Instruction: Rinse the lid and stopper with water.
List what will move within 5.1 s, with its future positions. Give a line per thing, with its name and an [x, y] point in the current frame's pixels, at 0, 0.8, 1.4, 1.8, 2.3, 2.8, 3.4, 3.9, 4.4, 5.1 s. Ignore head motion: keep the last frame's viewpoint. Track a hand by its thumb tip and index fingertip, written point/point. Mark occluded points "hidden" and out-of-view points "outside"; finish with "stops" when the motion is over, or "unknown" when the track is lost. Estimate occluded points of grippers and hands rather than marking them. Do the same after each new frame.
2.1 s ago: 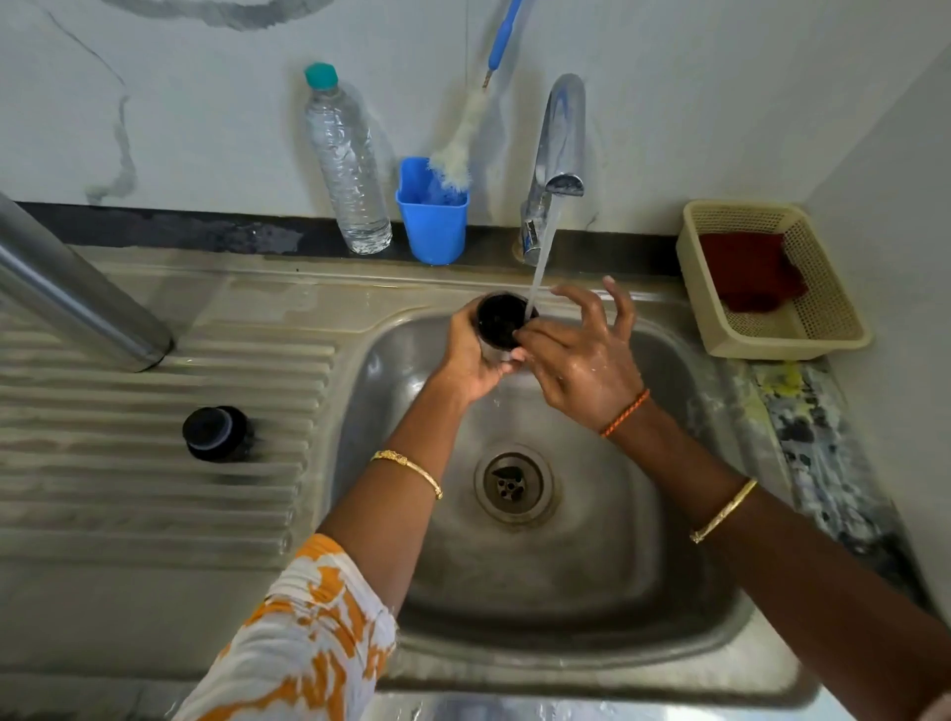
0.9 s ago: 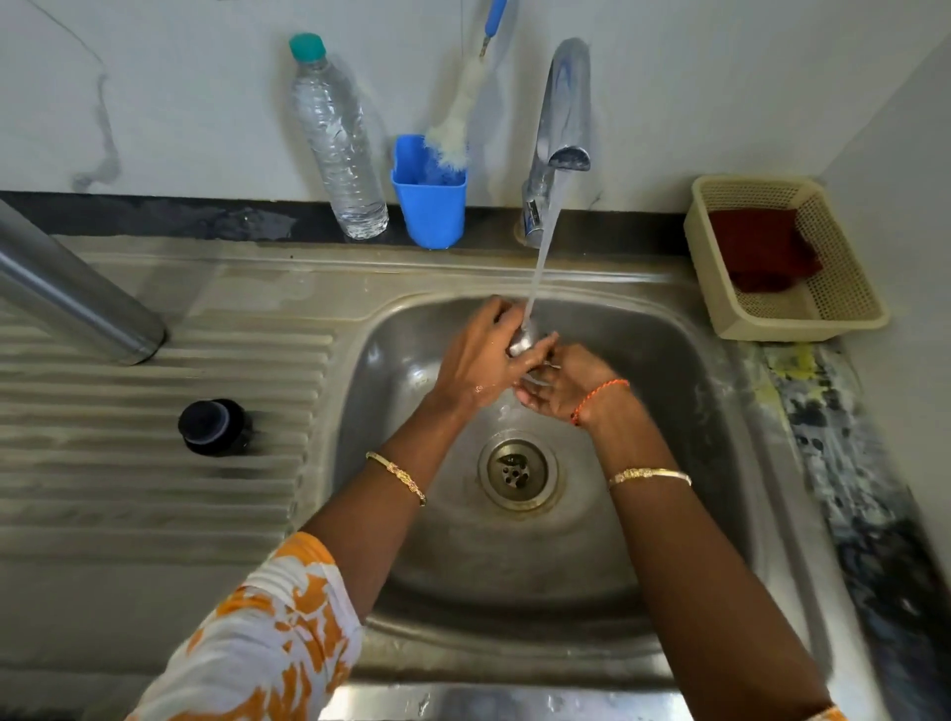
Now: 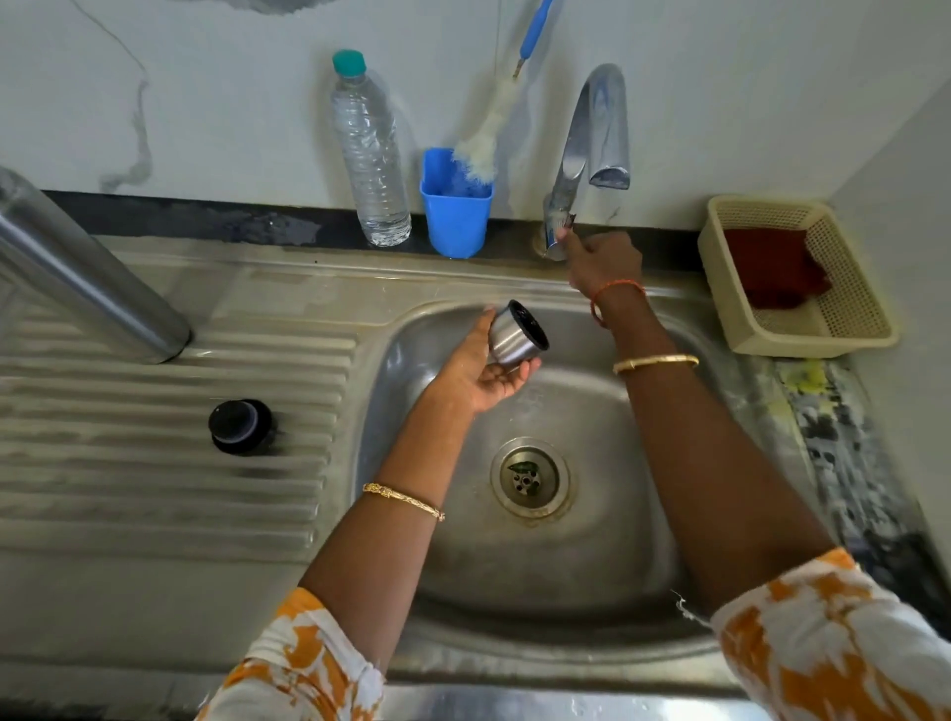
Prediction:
steel thermos cup lid: [517, 334] [521, 332] [268, 310] [258, 329] stops
black thermos stopper: [241, 427] [241, 427] [241, 427] [241, 427] [256, 424] [452, 408] [536, 312] [553, 312] [521, 331] [567, 311]
left hand: [504, 308]/[523, 343] [468, 313]/[472, 321] [217, 362]/[220, 355] [202, 432]/[199, 382] [234, 450]/[232, 392] [438, 425]/[449, 379] [522, 296]/[528, 311] [546, 290]/[542, 304] [528, 303]/[549, 315] [545, 309]/[552, 302]
right hand: [558, 228]/[563, 266] [539, 360]/[517, 345] [262, 316]/[278, 316] [252, 345]/[267, 337] [241, 460]/[252, 400] [437, 443]/[460, 377] [567, 213]/[548, 231] [551, 214]/[543, 239] [513, 369]/[524, 303] [545, 345]/[561, 300]

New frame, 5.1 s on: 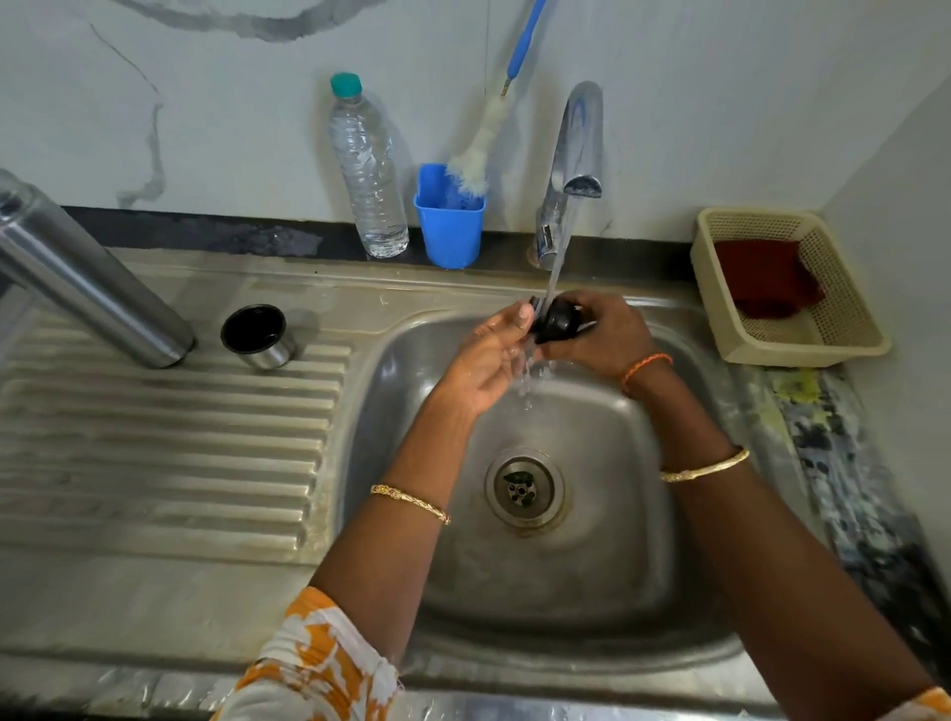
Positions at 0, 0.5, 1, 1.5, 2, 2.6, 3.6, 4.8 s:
black thermos stopper: [556, 318] [565, 310] [538, 335] [563, 319] [539, 335] [521, 310] [534, 335] [480, 364]
left hand: [534, 316]/[540, 309] [522, 328]/[538, 313] [548, 343]/[535, 308] [575, 353]/[555, 292] [515, 293]/[531, 309] [508, 295]/[540, 309] [521, 307]/[537, 327] [504, 322]/[483, 338]
right hand: [534, 351]/[551, 308] [554, 351]/[564, 291] [551, 347]/[509, 330] [553, 280]/[522, 315] [525, 282]/[520, 322] [525, 295]/[524, 313] [546, 291]/[530, 318] [492, 360]/[489, 347]

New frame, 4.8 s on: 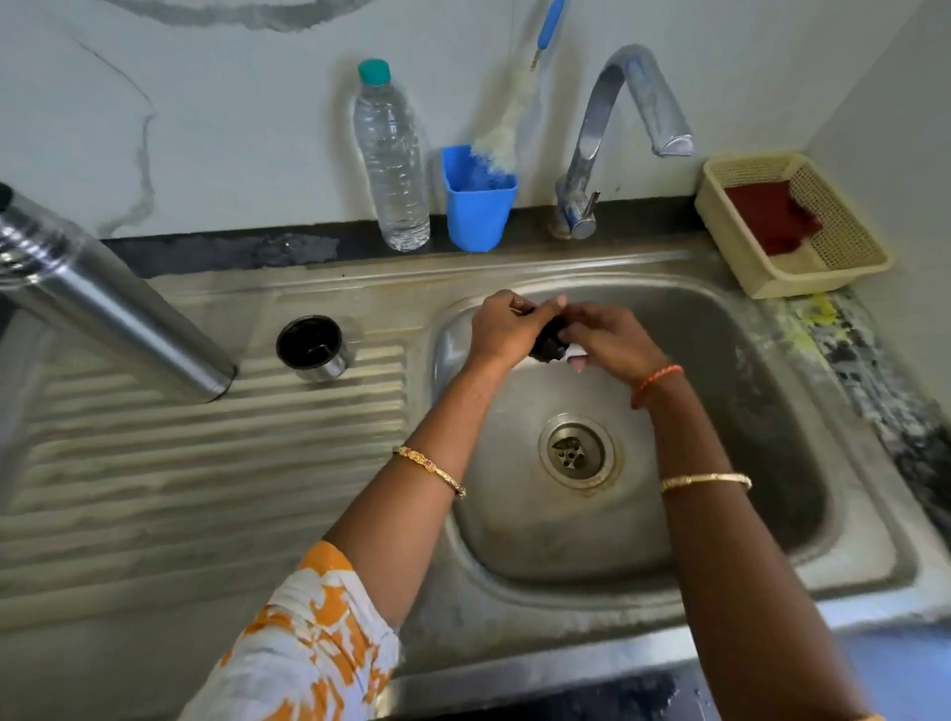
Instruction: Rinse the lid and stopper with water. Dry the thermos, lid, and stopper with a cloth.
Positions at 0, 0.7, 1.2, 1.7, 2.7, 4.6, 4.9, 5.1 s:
black thermos stopper: [548, 337] [395, 418] [314, 423] stops
red cloth: [771, 216] [771, 216] [771, 216] [771, 216] [771, 216] hidden [739, 339] [602, 400]
left hand: [563, 294]/[538, 313] [376, 407]/[376, 392] [277, 434]/[292, 417] [275, 440]/[285, 420] [442, 475]/[439, 430] [737, 256]/[746, 254] [644, 345]/[659, 342] [505, 359]/[523, 352]
right hand: [558, 332]/[549, 320] [366, 444]/[400, 404] [301, 452]/[318, 397] [306, 450]/[320, 393] [468, 453]/[471, 402] unknown

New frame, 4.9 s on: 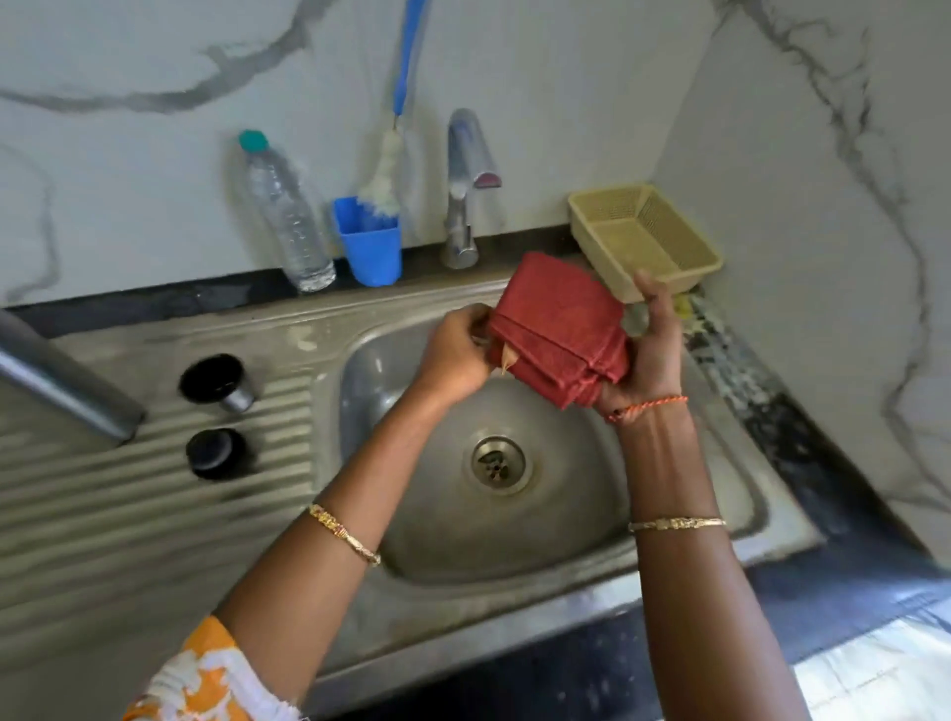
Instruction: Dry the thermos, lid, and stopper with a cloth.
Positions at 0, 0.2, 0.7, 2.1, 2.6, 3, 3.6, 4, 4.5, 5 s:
steel thermos flask: [56, 382] [56, 382] [56, 382] [421, 416] [391, 436] [397, 436] [359, 490] [344, 463] [361, 442] [371, 473]
red cloth: [559, 327] [406, 404] [124, 497] [403, 380] [370, 386] [396, 392] [354, 412] [321, 402] [379, 447] [438, 406]
left hand: [507, 347]/[511, 340] [380, 369]/[390, 359] [45, 417]/outside [465, 426]/[418, 386] [413, 427]/[379, 407] [418, 452]/[403, 409] [358, 553]/[374, 484] [372, 475]/[361, 441] [374, 476]/[378, 432] [367, 527]/[393, 469]
right hand: [626, 272]/[591, 279] [460, 348]/[434, 350] [244, 418]/[248, 402] [449, 413]/[422, 367] [404, 412]/[390, 379] [448, 389]/[433, 343] [436, 395]/[381, 384] [409, 430]/[369, 377] [440, 434]/[420, 389] [466, 394]/[436, 348]

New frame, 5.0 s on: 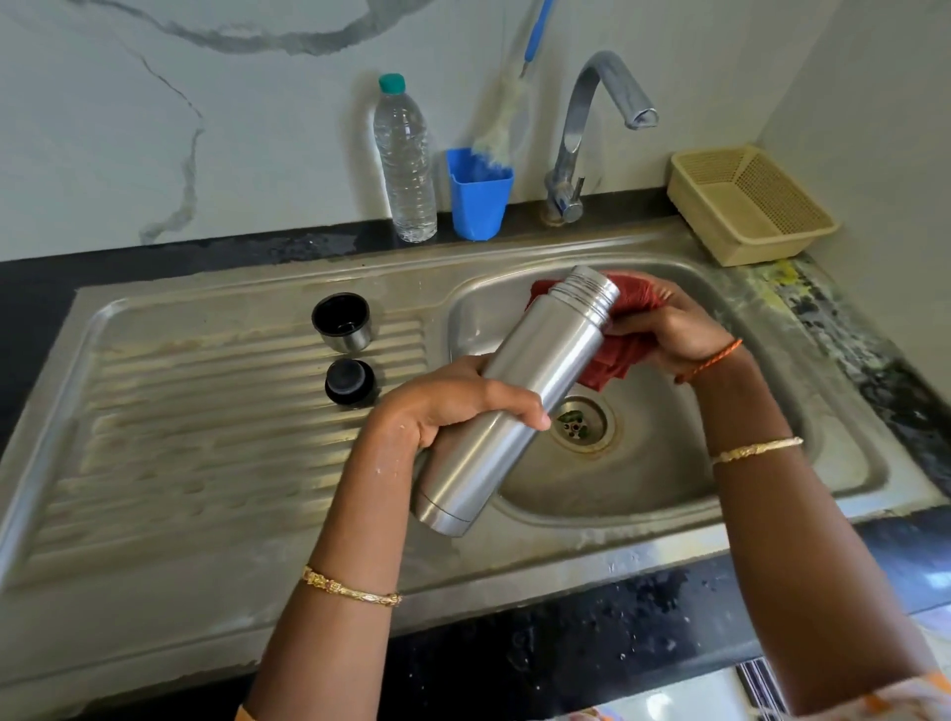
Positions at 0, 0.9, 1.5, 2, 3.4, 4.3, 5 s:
steel thermos flask: [516, 398] [498, 385] [462, 330] [469, 279] [527, 274] [587, 275] [510, 262]
red cloth: [621, 324] [531, 357] [489, 329] [494, 305] [582, 274] [628, 218] [564, 320]
left hand: [547, 433]/[543, 394] [530, 388]/[521, 355] [425, 266]/[501, 293] [441, 216]/[505, 252] [508, 205]/[572, 250] [583, 198]/[602, 226] [469, 203]/[535, 225]
right hand: [601, 333]/[582, 284] [531, 405]/[499, 370] [488, 366]/[457, 326] [485, 364]/[452, 317] [556, 307]/[554, 252] [606, 269]/[583, 216] [563, 375]/[522, 324]

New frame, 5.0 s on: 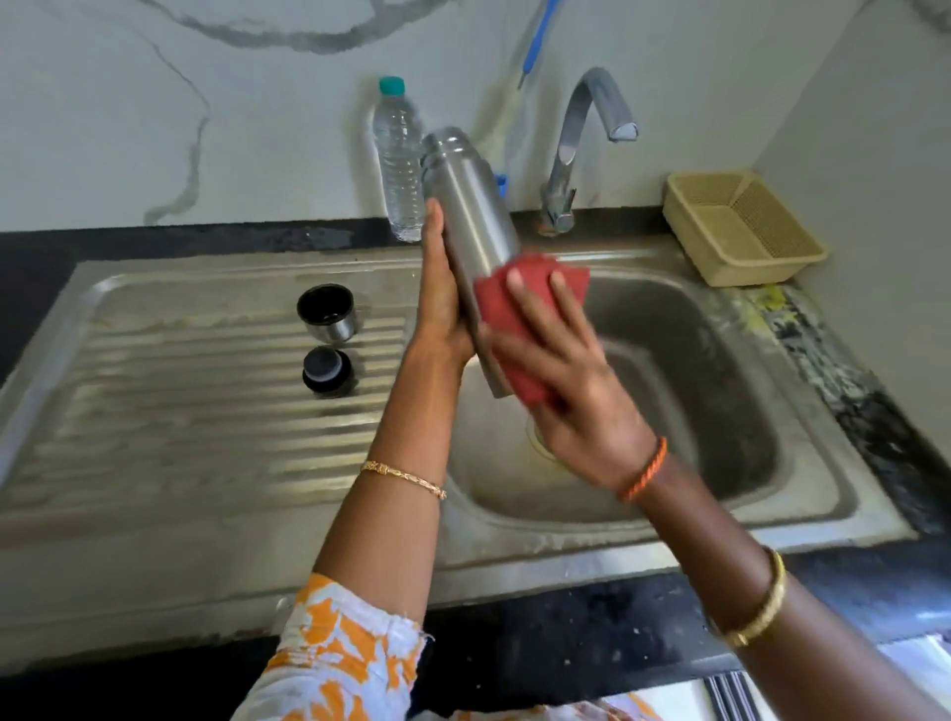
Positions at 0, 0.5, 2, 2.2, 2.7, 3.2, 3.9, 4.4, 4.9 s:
steel thermos flask: [486, 262] [442, 256] [468, 304] [468, 313] [447, 318] [465, 289] [511, 328] [495, 336] [485, 357]
red cloth: [528, 320] [485, 314] [484, 315] [489, 341] [490, 390] [538, 408] [496, 220] [507, 341] [513, 335]
left hand: [447, 202]/[513, 228] [399, 197]/[475, 220] [415, 250]/[494, 262] [426, 253]/[507, 286] [395, 263]/[466, 281] [389, 234]/[475, 253] [451, 244]/[527, 254] [456, 265]/[537, 292] [439, 298]/[502, 305]
right hand: [524, 374]/[487, 321] [444, 374]/[451, 311] [471, 355]/[466, 288] [469, 381]/[459, 320] [459, 442]/[461, 367] [492, 393]/[508, 313] [453, 256]/[475, 173] [469, 391]/[469, 311] [466, 394]/[510, 279]

